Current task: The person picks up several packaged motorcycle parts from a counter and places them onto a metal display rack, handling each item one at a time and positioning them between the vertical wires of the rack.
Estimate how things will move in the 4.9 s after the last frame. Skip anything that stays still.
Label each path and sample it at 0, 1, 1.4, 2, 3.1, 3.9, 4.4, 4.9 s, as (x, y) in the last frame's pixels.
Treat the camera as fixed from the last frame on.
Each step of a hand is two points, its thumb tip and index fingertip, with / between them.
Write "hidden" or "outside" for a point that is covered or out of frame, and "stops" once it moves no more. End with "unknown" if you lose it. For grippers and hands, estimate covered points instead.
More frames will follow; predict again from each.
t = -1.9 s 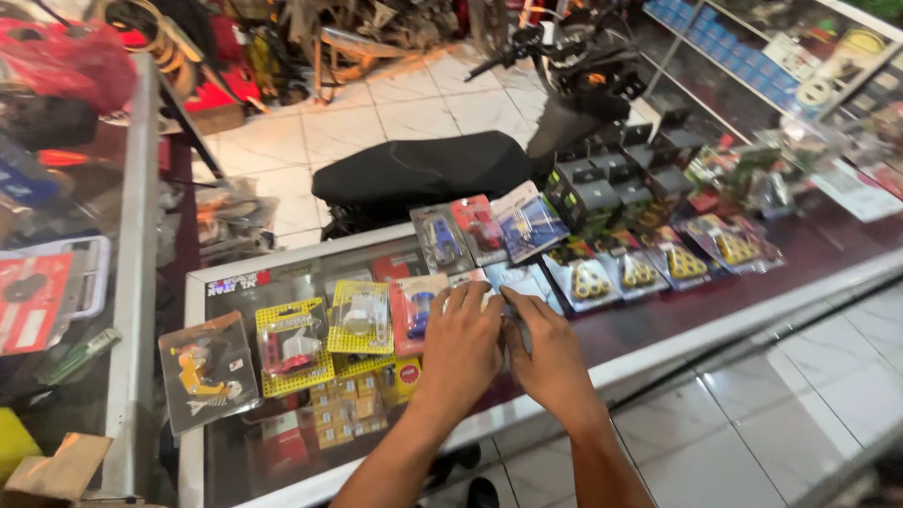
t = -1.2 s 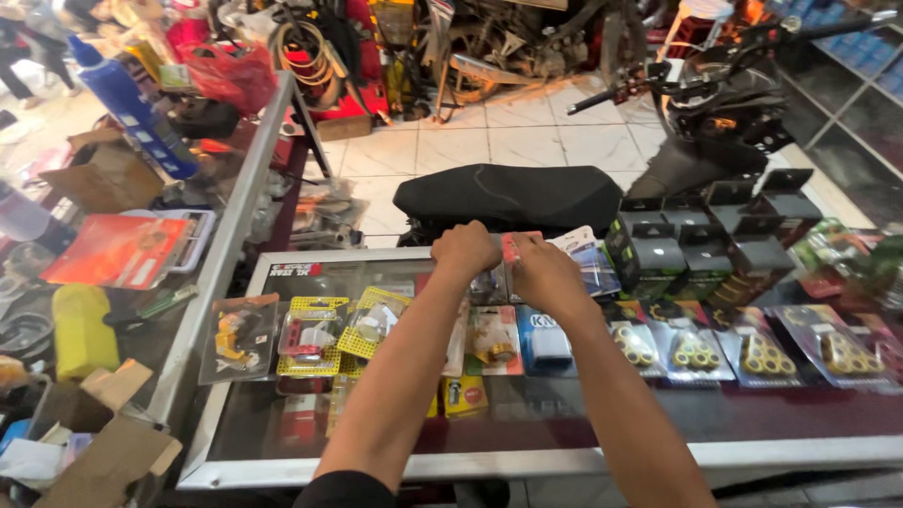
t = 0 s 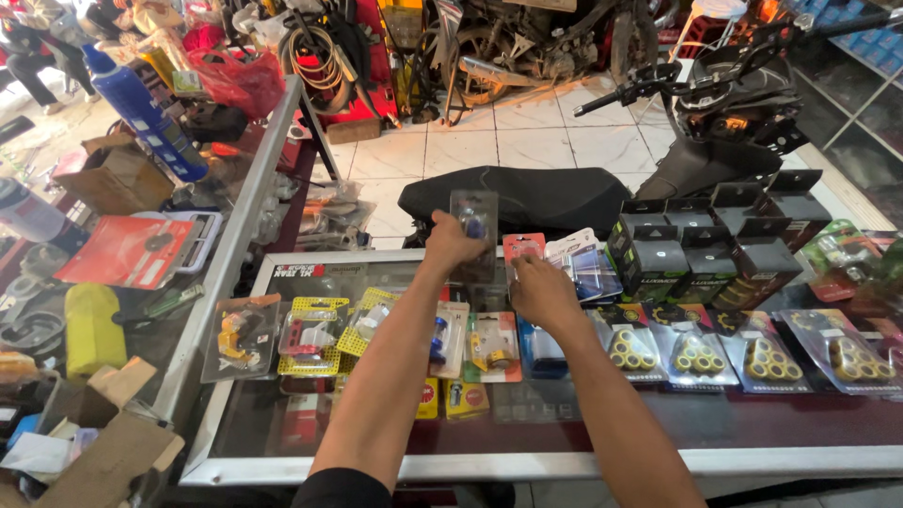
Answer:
black blister pack with blue part: (474, 230) (517, 383) outside outside hidden hidden hidden hidden
left hand: (492, 244)/(445, 222) (522, 415)/(493, 322) (538, 506)/(563, 500) outside unknown
right hand: (516, 284)/(514, 263) (549, 332)/(550, 321) outside/(679, 501) outside unknown

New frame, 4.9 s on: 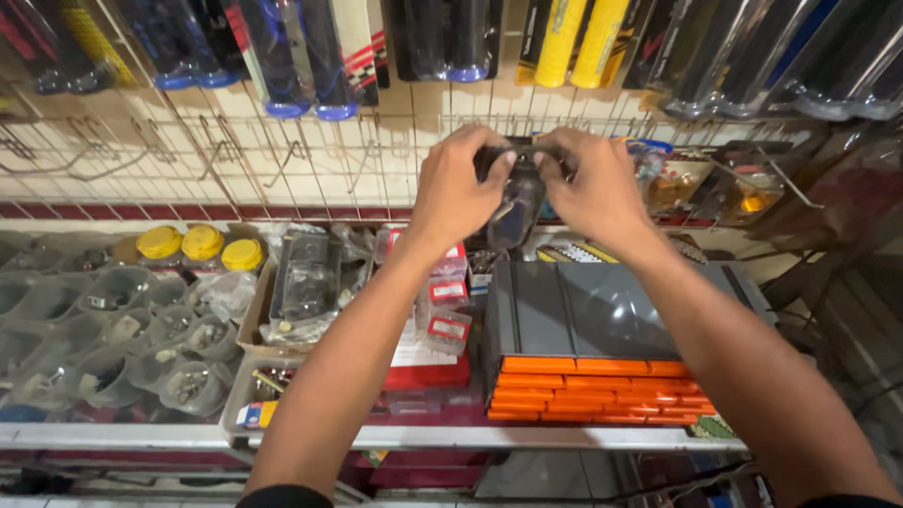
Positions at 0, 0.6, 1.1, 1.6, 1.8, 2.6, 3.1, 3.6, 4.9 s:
black blister pack with blue part: (516, 202) (494, 201) (497, 188) (496, 185) (497, 182) (502, 177) (503, 176) (502, 166) hidden
left hand: (508, 160)/(503, 152) (478, 165)/(483, 152) (482, 163)/(483, 142) (483, 168)/(482, 147) (482, 169)/(483, 147) (477, 147)/(485, 145) (478, 146)/(483, 145) (472, 171)/(477, 148) outside
right hand: (542, 163)/(539, 149) (533, 181)/(526, 165) (532, 188)/(526, 146) (533, 207)/(532, 174) (528, 212)/(525, 179) (524, 219)/(524, 203) (507, 233)/(508, 209) (497, 253)/(495, 224) outside

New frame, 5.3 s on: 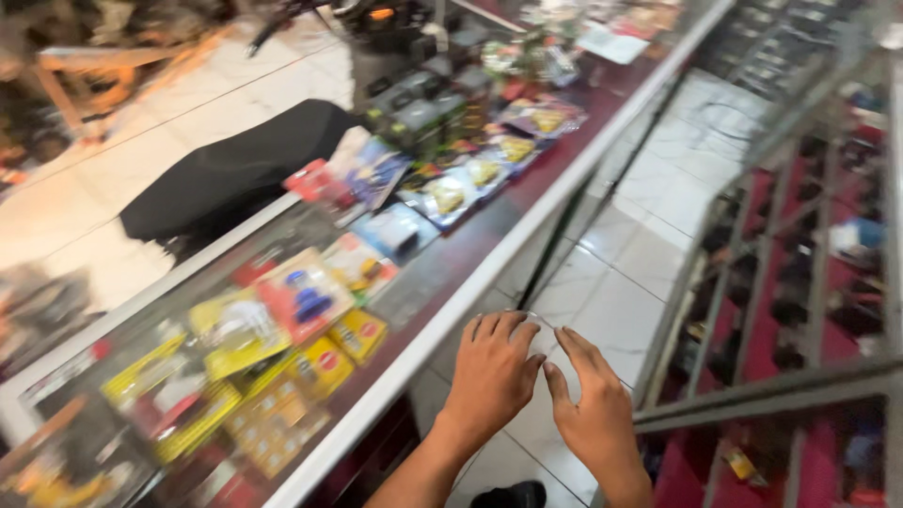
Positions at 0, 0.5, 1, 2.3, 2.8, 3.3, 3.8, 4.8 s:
red blister pack with red part: (322, 188) (322, 188) (322, 188) (308, 190) (318, 151) (451, 141) (536, 226) (860, 335)
left hand: (538, 358)/(536, 326) (386, 341)/(372, 311) (371, 192)/(345, 186) (324, 188)/(266, 208) (342, 156)/(286, 172) (469, 178)/(419, 152) (552, 259)/(507, 220) (886, 312)/(887, 309)
right hand: (550, 363)/(560, 327) (393, 334)/(391, 297) (397, 218)/(386, 190) (383, 182)/(364, 164) (385, 177)/(368, 158) (466, 106)/(452, 93) (549, 193)/(543, 193) (892, 321)/(872, 324)

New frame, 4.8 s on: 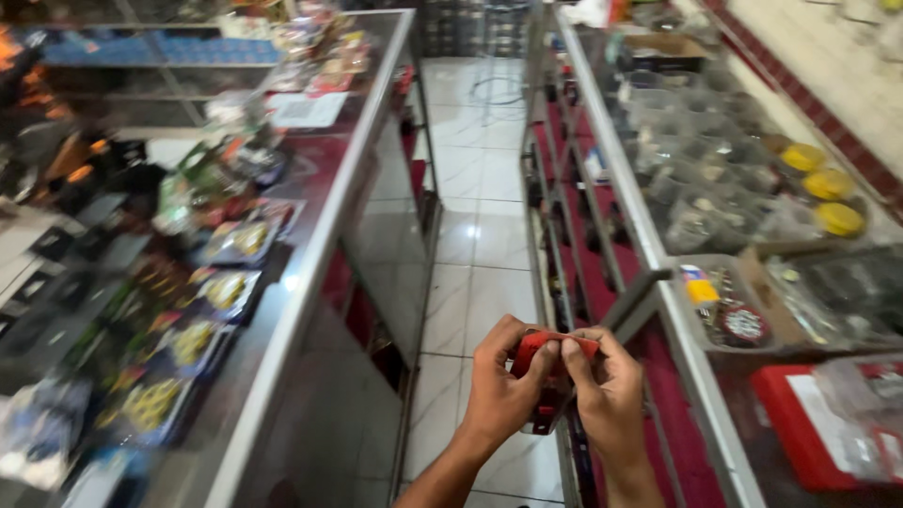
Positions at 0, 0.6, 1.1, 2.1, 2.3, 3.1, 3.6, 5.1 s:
red blister pack with red part: (547, 377) (812, 373) outside outside outside outside outside outside
left hand: (552, 344)/(553, 338) (805, 351)/(798, 348) outside outside outside outside outside (782, 261)/(810, 231)
right hand: (568, 340)/(563, 344) (817, 365)/(810, 364) outside outside outside outside outside (783, 282)/(848, 246)

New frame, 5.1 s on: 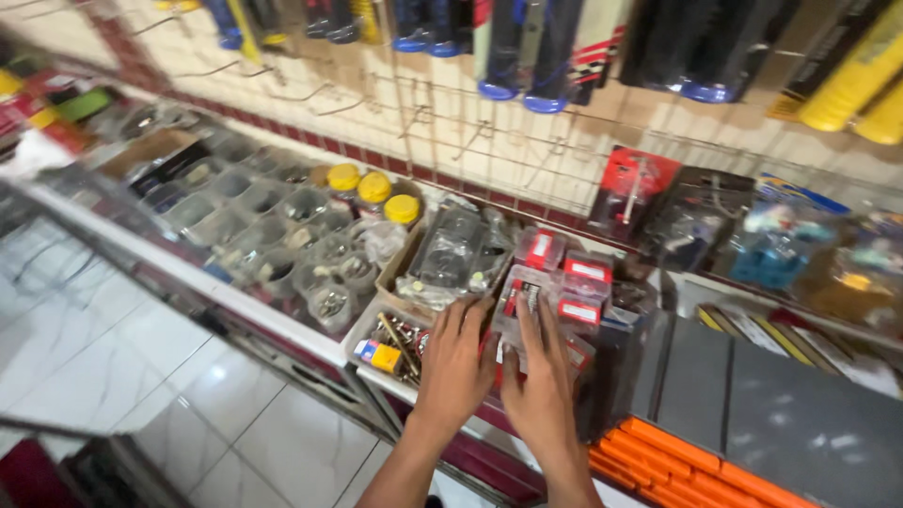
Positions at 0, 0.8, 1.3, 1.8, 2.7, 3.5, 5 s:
left hand: (493, 336)/(488, 298) outside outside unknown
right hand: (510, 352)/(523, 294) outside outside unknown

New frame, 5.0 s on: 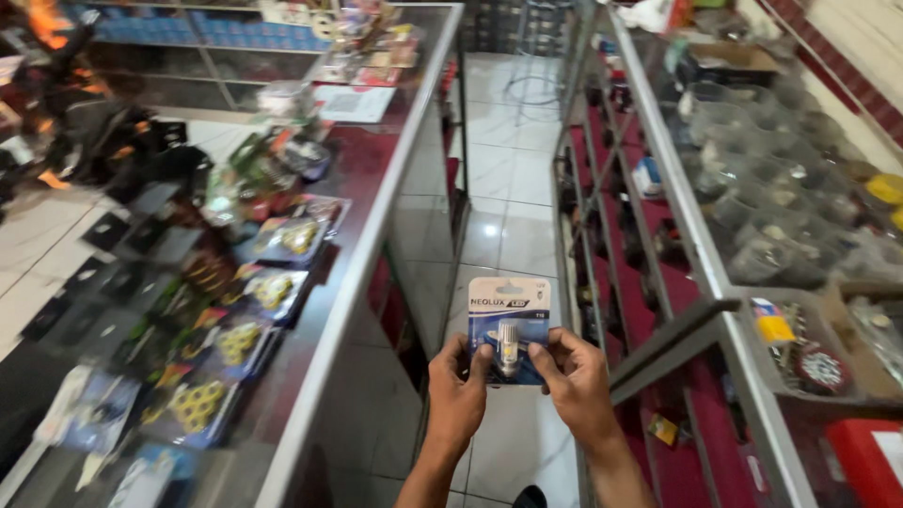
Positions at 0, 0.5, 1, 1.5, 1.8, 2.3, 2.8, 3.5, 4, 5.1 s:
blue and white Neolux LED bulb pack: (508, 332) (678, 267) (873, 295) outside outside outside outside outside outside outside
left hand: (489, 344)/(489, 358) (655, 281)/(651, 289) (836, 299)/(833, 305) outside outside outside outside outside outside outside
right hand: (532, 347)/(529, 351) (700, 286)/(695, 294) (886, 321)/(874, 326) outside outside outside outside outside outside outside

